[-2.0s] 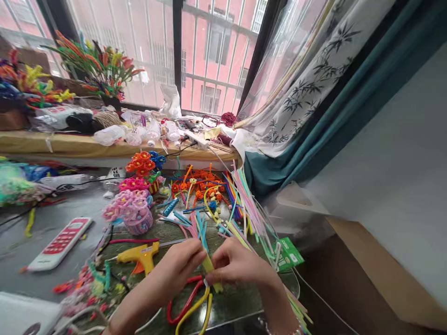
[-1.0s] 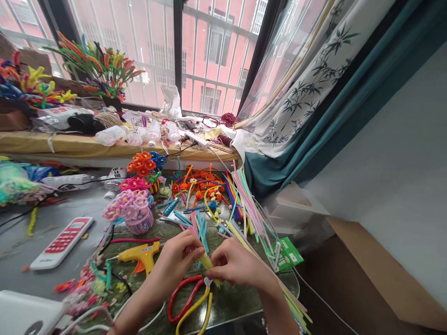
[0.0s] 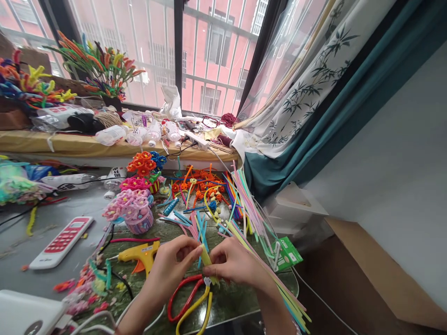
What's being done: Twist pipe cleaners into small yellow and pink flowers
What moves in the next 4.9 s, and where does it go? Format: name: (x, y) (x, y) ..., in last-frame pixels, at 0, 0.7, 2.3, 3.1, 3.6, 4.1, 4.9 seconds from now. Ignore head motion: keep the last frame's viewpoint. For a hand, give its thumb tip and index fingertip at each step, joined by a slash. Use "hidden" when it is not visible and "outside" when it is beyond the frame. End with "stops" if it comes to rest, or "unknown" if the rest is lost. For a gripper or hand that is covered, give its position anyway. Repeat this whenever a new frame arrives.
bundle of short yellow pipe cleaners: (207, 260) (208, 284) (208, 248) (208, 237) (202, 223) (197, 230) (216, 217)
left hand: (203, 249)/(200, 256) (210, 272)/(207, 279) (205, 237)/(204, 240) (204, 227)/(204, 228) (204, 222)/(203, 223) (199, 223)/(198, 223) (196, 228)/(198, 230)
right hand: (204, 273)/(216, 281) (203, 302)/(218, 305) (243, 269)/(232, 264) unknown

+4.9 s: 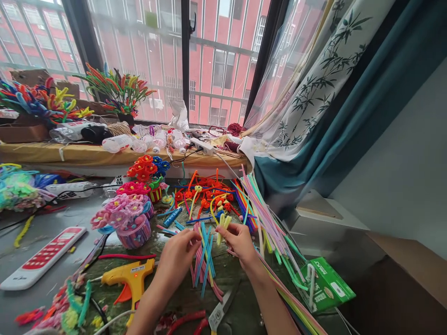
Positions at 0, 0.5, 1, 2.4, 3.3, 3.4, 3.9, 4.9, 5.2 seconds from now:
bundle of short yellow pipe cleaners: (223, 227) (216, 233) (213, 240) (218, 228) (214, 229) (213, 233) (223, 226) (219, 229) (219, 232)
single yellow pipe cleaner: hidden hidden hidden (198, 223) (201, 236) (201, 235) (201, 228) (199, 229) (197, 226)
left hand: (198, 241)/(202, 245) (199, 240)/(205, 242) (190, 234)/(201, 234) (181, 226)/(184, 229) (201, 239)/(202, 245) (199, 237)/(200, 245) (189, 233)/(193, 234) (185, 232)/(192, 234) (182, 230)/(188, 231)
right hand: (217, 226)/(218, 238) (208, 235)/(214, 244) (204, 241)/(211, 251) (214, 228)/(222, 243) (209, 233)/(214, 246) (207, 232)/(215, 249) (219, 224)/(218, 242) (216, 227)/(216, 247) (220, 224)/(211, 243)

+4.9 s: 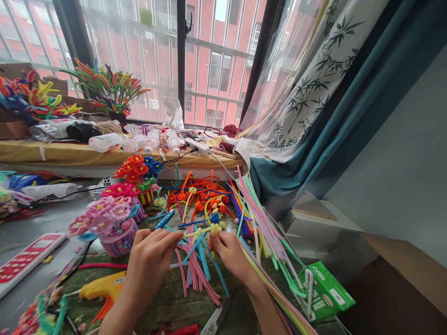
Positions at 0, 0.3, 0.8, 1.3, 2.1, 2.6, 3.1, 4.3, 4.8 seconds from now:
bundle of short yellow pipe cleaners: (214, 234) (213, 237) (214, 233) (214, 231) (213, 232) (209, 235) (208, 227) (200, 246) (204, 241)
left hand: (176, 238)/(184, 240) (173, 236)/(180, 236) (177, 238)/(182, 239) (179, 238)/(185, 242) (180, 239)/(186, 243) (184, 241)/(188, 244) (192, 241)/(193, 245) (194, 242)/(200, 232) (193, 243)/(202, 234)
right hand: (210, 232)/(210, 253) (214, 229)/(205, 249) (211, 232)/(210, 250) (214, 233)/(215, 250) (215, 233)/(215, 246) (213, 237)/(213, 247) (204, 234)/(207, 235) (201, 241)/(198, 253) (197, 244)/(200, 251)

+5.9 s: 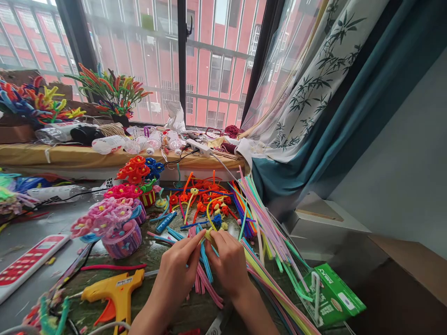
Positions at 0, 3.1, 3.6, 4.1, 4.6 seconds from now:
single yellow pipe cleaner: hidden (194, 271) (202, 253) (185, 280) hidden

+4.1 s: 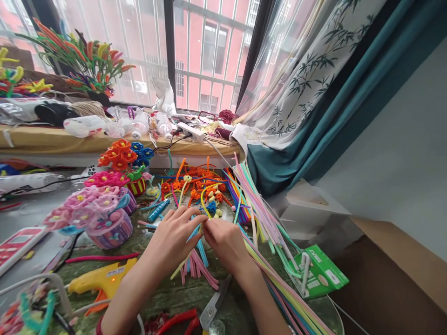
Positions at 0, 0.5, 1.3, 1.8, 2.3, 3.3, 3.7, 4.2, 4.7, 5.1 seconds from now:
single yellow pipe cleaner: (179, 268) hidden hidden hidden (151, 240) (152, 239) (153, 239) (176, 272) (199, 231) (198, 234)
left hand: (199, 230)/(208, 223) (195, 230)/(203, 224) (198, 233)/(200, 245) (201, 234)/(197, 249) (189, 236)/(197, 249) (198, 235)/(197, 247) (194, 236)/(202, 244) (201, 231)/(199, 242) (197, 233)/(199, 239) (197, 233)/(201, 240)
right hand: (204, 226)/(206, 233) (203, 229)/(204, 234) (203, 236)/(202, 245) (200, 236)/(197, 237) (200, 239)/(202, 250) (199, 237)/(200, 238) (202, 237)/(204, 240) (204, 235)/(200, 242) (201, 232)/(202, 241) (199, 236)/(200, 245)

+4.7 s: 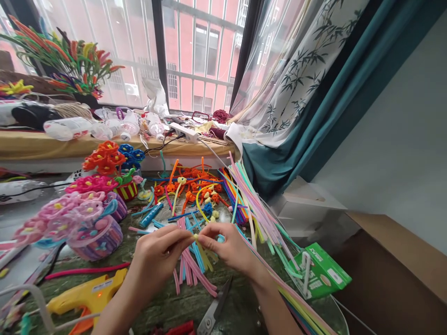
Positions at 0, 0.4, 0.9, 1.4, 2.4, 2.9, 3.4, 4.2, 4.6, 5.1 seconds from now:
bundle of short yellow pipe cleaners: (200, 249) (199, 251) (196, 246) (193, 242) (200, 242) (198, 237) (204, 240) (208, 215) (204, 219) (215, 218)
single yellow pipe cleaner: (193, 236) (192, 239) hidden hidden hidden (192, 238) (142, 250) (194, 227) (187, 238) (202, 232)
left hand: (191, 239)/(194, 244) (191, 239)/(195, 246) (193, 241)/(191, 251) (193, 243)/(190, 255) (200, 244)/(198, 252) (191, 238)/(195, 244) (192, 240)/(200, 249) (194, 235)/(197, 236) (196, 236)/(194, 249) (200, 237)/(201, 246)
right hand: (195, 237)/(197, 247) (193, 242)/(195, 251) (192, 243)/(192, 248) (197, 240)/(195, 251) (208, 236)/(203, 250) (199, 234)/(198, 240) (200, 237)/(207, 245) (205, 222)/(218, 203) (209, 222)/(204, 227) (204, 227)/(203, 231)

